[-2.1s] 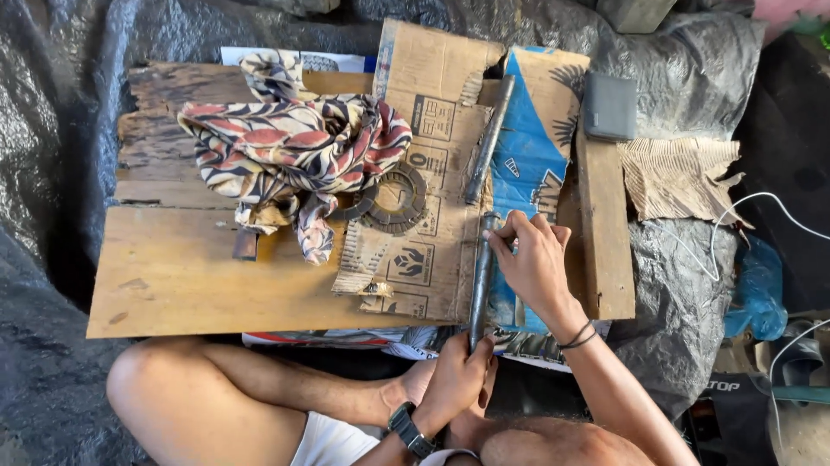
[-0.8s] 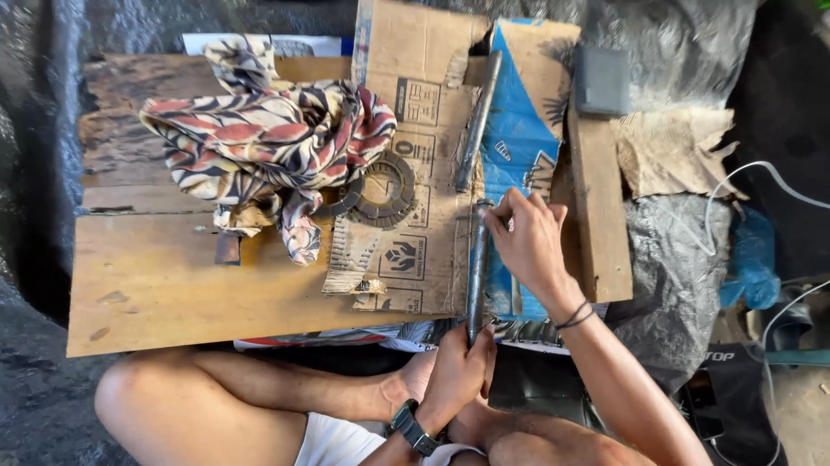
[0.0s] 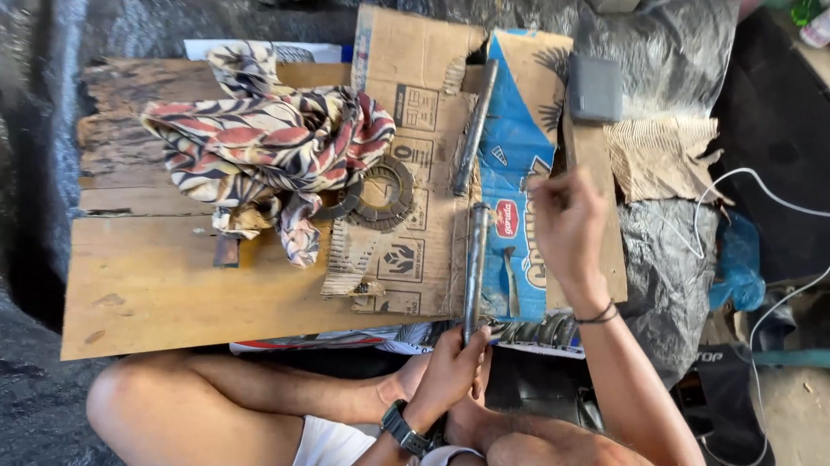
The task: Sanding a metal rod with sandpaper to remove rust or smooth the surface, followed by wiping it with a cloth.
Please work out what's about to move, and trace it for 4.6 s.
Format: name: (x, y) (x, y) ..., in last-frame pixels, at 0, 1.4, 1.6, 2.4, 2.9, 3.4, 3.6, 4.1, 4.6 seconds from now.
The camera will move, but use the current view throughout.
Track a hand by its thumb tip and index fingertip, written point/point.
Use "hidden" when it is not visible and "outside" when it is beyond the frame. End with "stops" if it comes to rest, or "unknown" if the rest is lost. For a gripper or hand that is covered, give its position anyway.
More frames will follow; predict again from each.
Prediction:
metal rod with flanged head: (473, 277) (324, 260) (358, 260) (443, 261) (471, 282) (456, 242) (461, 246) (465, 299) (467, 320)
leaf-patterned cloth: (270, 148) (262, 131) (357, 176) (364, 207) (379, 205) (356, 221) (349, 218) (362, 214) (383, 222)
worn narrow sandpaper strip: (532, 192) (510, 190) stops
left hand: (485, 331)/(482, 359) (335, 332)/(350, 319) (358, 340)/(375, 329) (429, 328)/(435, 337) (453, 337)/(460, 344) (425, 304)/(433, 319) (428, 320)/(443, 327) (442, 367)/(445, 360) (428, 371)/(447, 392)
right hand: (532, 184)/(539, 190) (407, 160)/(405, 158) (516, 219)/(511, 220) (476, 247)/(480, 240) (479, 222)/(471, 235) (435, 264)/(433, 298) (433, 275)/(430, 303) (466, 257)/(454, 262) (495, 249)/(480, 248)

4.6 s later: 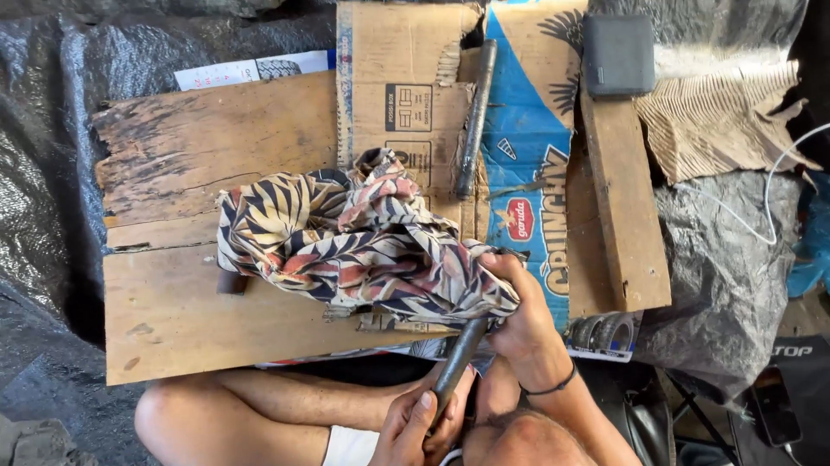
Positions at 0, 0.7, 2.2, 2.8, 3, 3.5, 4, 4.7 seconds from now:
metal rod with flanged head: (469, 339) (461, 276) (413, 278) (374, 235) (295, 223) (204, 264) (343, 254) (454, 298)
leaf-patterned cloth: (363, 249) (341, 256) (351, 317) (296, 302) (349, 314) (301, 310) (354, 317) (354, 317)
left hand: (430, 394)/(453, 414) (428, 348)/(444, 370) (442, 186)/(385, 220) (380, 136)/(357, 186) (248, 94)/(260, 143) (39, 93)/(77, 171) (156, 196)/(212, 240) (401, 374)/(414, 307)
right hand: (496, 259)/(480, 259) (446, 286)/(440, 312) (433, 354)/(445, 356) (376, 308)/(408, 319) (411, 335)/(424, 320) (286, 211)/(284, 173) (472, 271)/(468, 211) (546, 237)/(529, 195)

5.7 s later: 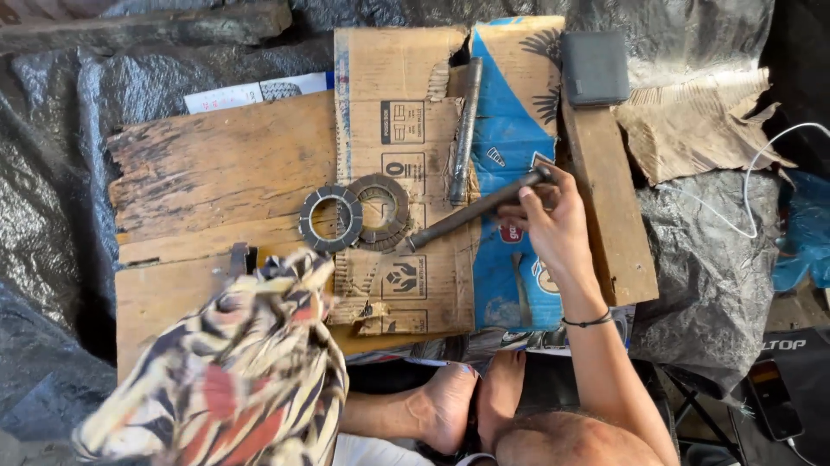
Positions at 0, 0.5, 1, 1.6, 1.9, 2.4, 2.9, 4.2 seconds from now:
metal rod with flanged head: (477, 208) (480, 213) (471, 219) (487, 253) (496, 258) stops
leaf-patterned cloth: hidden hidden hidden (454, 351) (456, 353) (458, 354) (430, 336) (394, 345)
right hand: (532, 190)/(545, 169) (536, 202)/(549, 171) (540, 188)/(532, 181) (474, 268)/(492, 216) (488, 271)/(495, 224) (576, 274)/(573, 233) (451, 325)/(424, 277) (440, 346)/(415, 352)

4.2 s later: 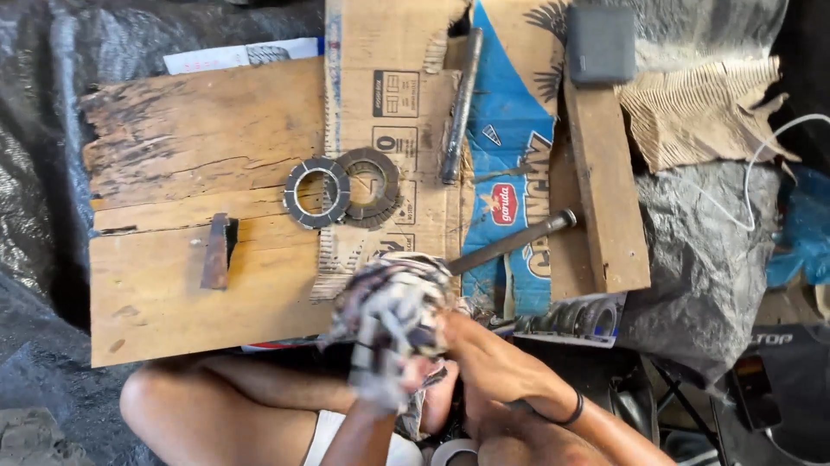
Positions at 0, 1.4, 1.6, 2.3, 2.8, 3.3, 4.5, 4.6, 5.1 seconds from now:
metal rod with flanged head: (503, 246) (503, 246) (556, 286) (564, 293) (494, 267) (473, 282) (473, 301) stops
leaf-patterned cloth: (392, 324) (293, 160) stops
brown sandpaper strip: (508, 285) (561, 278) (544, 256) (543, 248) (584, 250) (537, 244) (491, 268) (489, 267) (486, 290)
left hand: (353, 329)/(388, 311) (438, 259)/(428, 232) (534, 320)/(515, 264) (522, 320)/(507, 309) (476, 317)/(476, 319) (471, 331)/(495, 344) (481, 347)/(485, 365) (482, 348)/(485, 365) (475, 344)/(491, 357)
right hand: (443, 331)/(415, 334) (588, 263)/(584, 257) (577, 250)/(576, 242) (586, 221)/(598, 206) (605, 240)/(596, 213) (543, 255)/(533, 240) (501, 279)/(491, 260) (503, 283)/(489, 259) (502, 298)/(480, 277)

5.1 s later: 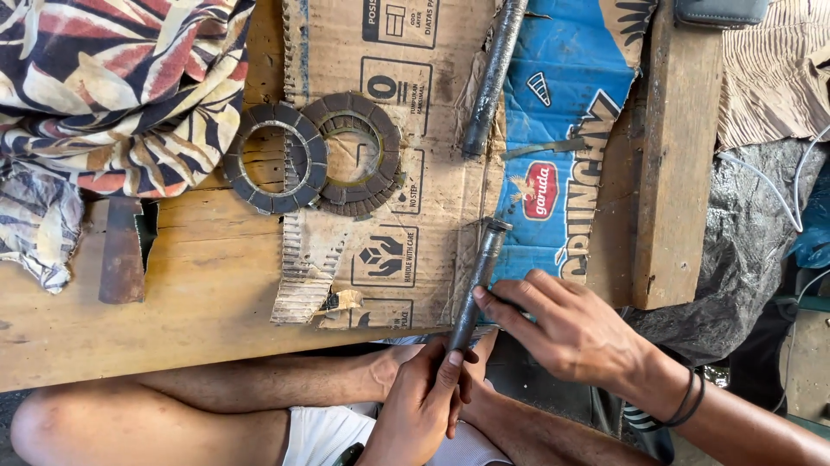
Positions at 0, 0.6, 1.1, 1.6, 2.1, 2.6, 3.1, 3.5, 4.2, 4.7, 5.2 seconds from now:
brown sandpaper strip: (481, 291) (498, 263) (495, 291) (495, 291) (504, 269) (509, 265) (497, 288) (500, 285) (497, 291) (493, 283) (505, 269)
left hand: (459, 354)/(475, 365) (461, 361)/(466, 368) (465, 361)/(459, 362) (468, 364)/(458, 360) (469, 366)/(460, 362) (469, 365)/(457, 355) (470, 363)/(456, 354) (470, 362)/(456, 352) (463, 360)/(457, 356) stops
right hand: (503, 306)/(478, 280) (512, 296)/(491, 273) (518, 300)/(495, 276) (523, 308)/(499, 283) (525, 301)/(495, 279) (525, 298)/(506, 273) (526, 302)/(500, 281) (526, 297)/(503, 275) (522, 307)/(495, 282) (512, 313)/(491, 296) (517, 305)/(500, 280)

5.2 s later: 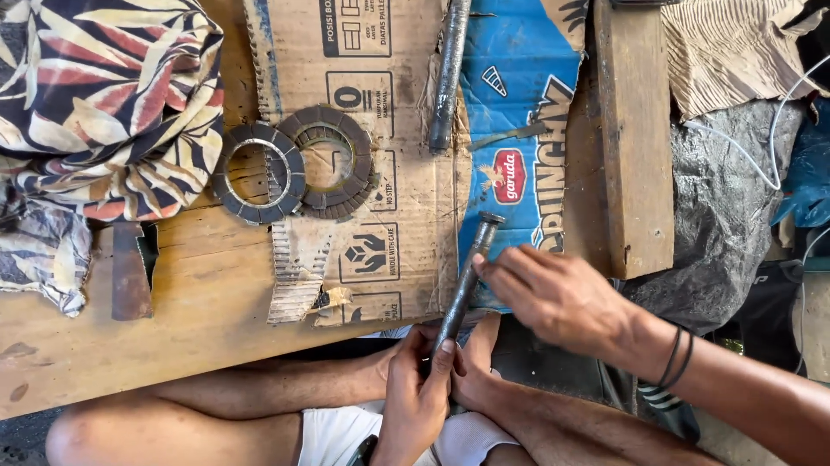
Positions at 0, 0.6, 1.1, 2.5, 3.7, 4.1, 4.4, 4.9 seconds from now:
metal rod with flanged head: (459, 303) (461, 306) (465, 300) (473, 291) (477, 292) (479, 291) (482, 295) (476, 305)
brown sandpaper strip: (480, 256) (468, 292) (480, 268) (490, 255) (483, 281) (505, 238) (500, 255) (513, 233)
left hand: (450, 346)/(453, 350) (451, 344)/(458, 348) (459, 348)/(456, 338) (461, 342)/(471, 350) (462, 331)/(475, 358) (468, 332)/(477, 354) (470, 335)/(478, 349) (460, 320)/(483, 349)
right hand: (495, 288)/(475, 266) (488, 316)/(467, 289) (492, 322)/(469, 282) (509, 295)/(480, 268) (517, 298)/(482, 268) (534, 288)/(494, 252) (524, 298)/(492, 258) (532, 265)/(504, 231)

